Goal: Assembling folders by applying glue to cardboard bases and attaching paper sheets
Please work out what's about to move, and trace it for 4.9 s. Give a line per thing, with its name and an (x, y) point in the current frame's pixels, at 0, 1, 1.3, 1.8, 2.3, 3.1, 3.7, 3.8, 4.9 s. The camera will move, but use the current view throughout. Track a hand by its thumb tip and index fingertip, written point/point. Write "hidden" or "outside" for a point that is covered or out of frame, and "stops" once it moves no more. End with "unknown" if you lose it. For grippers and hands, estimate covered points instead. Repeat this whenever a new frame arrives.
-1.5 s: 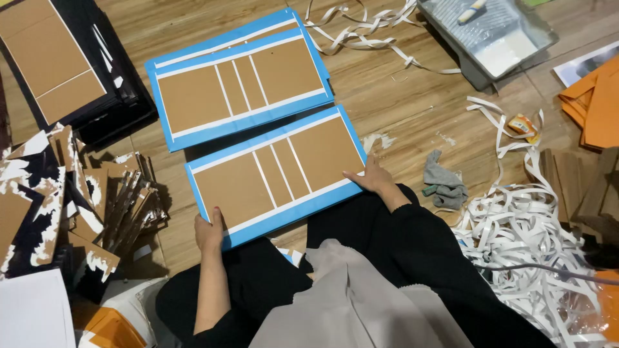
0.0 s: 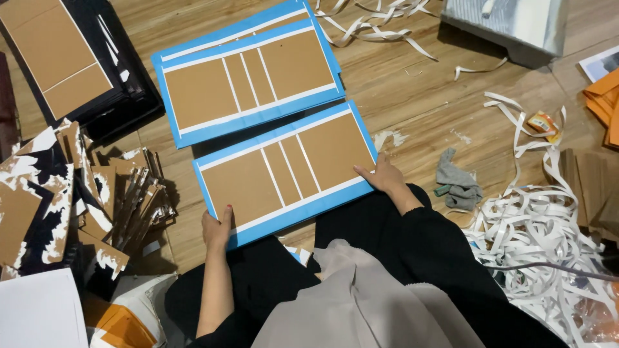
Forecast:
gray glue tray: (505, 19) (505, 19) (505, 19) (499, 17) (494, 37) (486, 120) (494, 117) (495, 117) (503, 114)
left hand: (229, 206)/(208, 210) (299, 175)/(285, 157) (314, 157)/(303, 140) (314, 155)/(304, 137) (314, 162)/(303, 144) (313, 173)/(304, 153) (349, 167)/(342, 145) stops
right hand: (356, 166)/(380, 157) (395, 90)/(393, 91) (423, 74)/(412, 76) (444, 61)/(445, 63) (512, 94)/(500, 96) (525, 182)/(520, 188) (477, 117)/(475, 119) (455, 115)/(455, 115) (417, 132)/(431, 118)

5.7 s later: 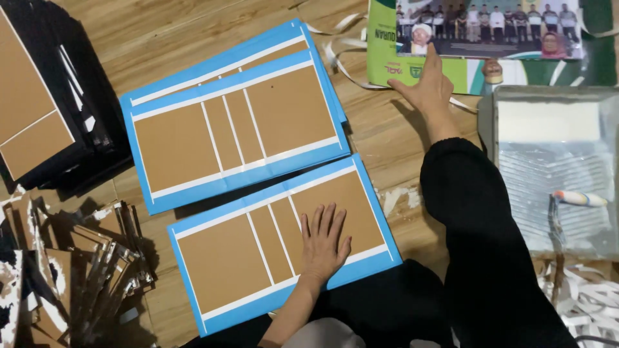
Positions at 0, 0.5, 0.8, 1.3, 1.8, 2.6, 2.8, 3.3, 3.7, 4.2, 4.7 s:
green printed poster: (474, 68) (461, 75) (468, 93) (472, 96) (470, 69) (433, 99) (433, 99) (423, 93) (422, 100) (440, 95) (423, 99)
group photo paper sheet: (488, 21) (488, 21) (443, 57) (449, 67) (445, 33) (431, 79) (431, 79) (416, 75) (418, 80) (422, 77) (413, 75)
left hand: (349, 237)/(344, 211) (348, 232)/(343, 207) (349, 234)/(345, 208) (350, 237)/(346, 211) (348, 235)/(344, 208) (352, 240)/(347, 214) (352, 242)/(347, 216) (349, 242)/(345, 216) (374, 218)/(373, 194) (226, 199)/(197, 186) (154, 184)/(162, 182)
right hand: (389, 80)/(432, 43) (379, 91)/(375, 79) (412, 162)/(398, 154) (390, 168)/(398, 142) (382, 88)/(378, 81) (468, 224)/(457, 218) (483, 175)/(471, 167) (499, 153)/(490, 161) (457, 151)/(461, 160) (440, 160)/(474, 155) (362, 83)/(345, 98)

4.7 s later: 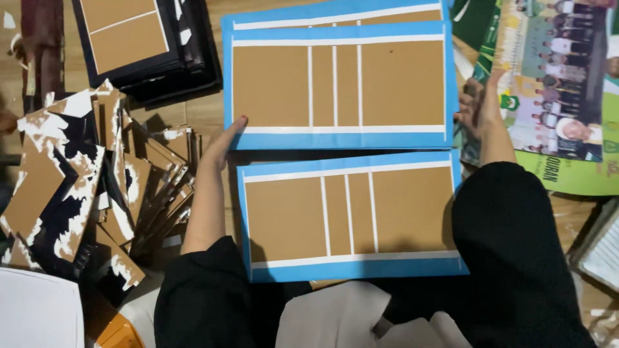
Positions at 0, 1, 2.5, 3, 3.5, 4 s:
blue-edged cardboard folder base: (350, 215) (354, 210) (315, 202) stops
stack of blue-edged cardboard bases: (336, 79) (311, 70) stops
green printed poster: (551, 106) (551, 106) (533, 89) (534, 105) (523, 107) (530, 107)
group photo paper sheet: (551, 77) (551, 77) (533, 66) (531, 81) (524, 82) (541, 88)
left hand: (245, 119)/(244, 119) (242, 200)/(232, 199) (412, 128)/(424, 93) (458, 139)/(453, 125) (458, 139)/(453, 122) (460, 135)/(446, 107)
right hand: (505, 73)/(465, 86) (494, 174)/(478, 173) (514, 174)/(517, 171) (549, 183)/(543, 185) (562, 152)/(569, 158) (589, 171)/(597, 169)

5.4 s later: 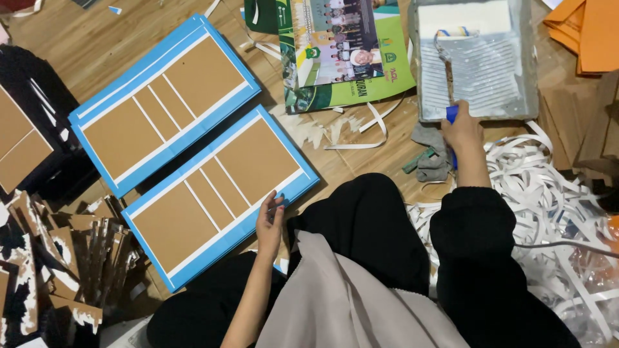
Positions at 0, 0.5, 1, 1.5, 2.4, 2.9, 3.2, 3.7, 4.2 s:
blue-handled glue roller: (450, 89) (448, 122) (413, 115) (365, 105) (357, 67) (365, 61) outside (336, 64) (314, 13)
left hand: (280, 208)/(273, 192) (274, 219)/(267, 203) (304, 227)/(303, 212) (323, 127)/(328, 113) (320, 118)/(319, 111) (310, 105)/(305, 85) (310, 107)/(306, 86) (308, 104)/(303, 85) (312, 107)/(304, 88)
right hand: (445, 122)/(457, 104) (440, 167)/(453, 148) (414, 152)/(420, 122) (373, 143)/(374, 120) (353, 99)/(359, 78) (365, 92)/(367, 70) (348, 5)/outside (335, 93)/(338, 70) (313, 40)/(314, 17)

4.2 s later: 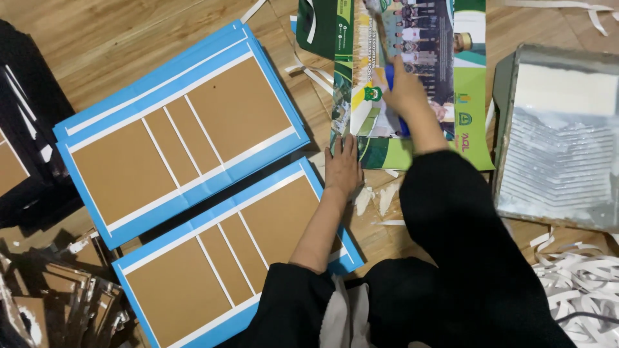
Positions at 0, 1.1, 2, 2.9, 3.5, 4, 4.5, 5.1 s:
blue-handled glue roller: (386, 53) (408, 160) (410, 204) (399, 216) (431, 210) (433, 219) (456, 203) (466, 238)
left hand: (359, 164)/(353, 138) (376, 181)/(364, 152) (353, 192)/(354, 172) (347, 197)/(354, 179) (359, 191)/(361, 171) (356, 172)/(359, 156) (356, 172)/(357, 161) (351, 167)/(355, 155)
right hand: (382, 93)/(389, 63) (420, 209)/(420, 175) (422, 257)/(420, 221) (415, 273)/(408, 236) (438, 266)/(441, 230) (441, 273)/(442, 239) (454, 257)/(463, 224) (469, 297)/(480, 261)

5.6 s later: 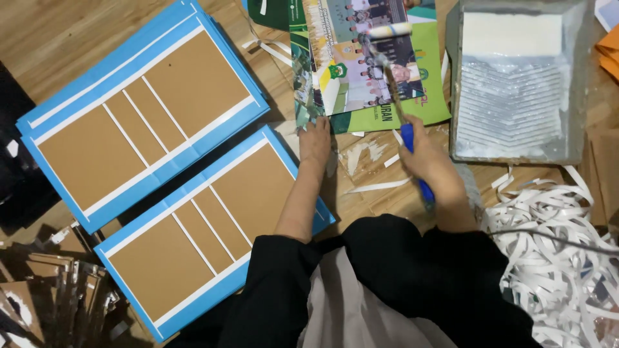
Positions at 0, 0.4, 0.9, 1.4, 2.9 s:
blue-handled glue roller: (397, 102) outside (334, 59) (311, 12) (502, 120)
left hand: (322, 132)/(325, 118) (325, 133)/(326, 118) (328, 139)/(325, 126) (327, 145)/(327, 128) (341, 102)/(344, 101)
right hand: (395, 154)/(400, 117) (384, 19)/outside (343, 96)/(343, 68) (319, 52)/(316, 19) (478, 160)/(502, 154)

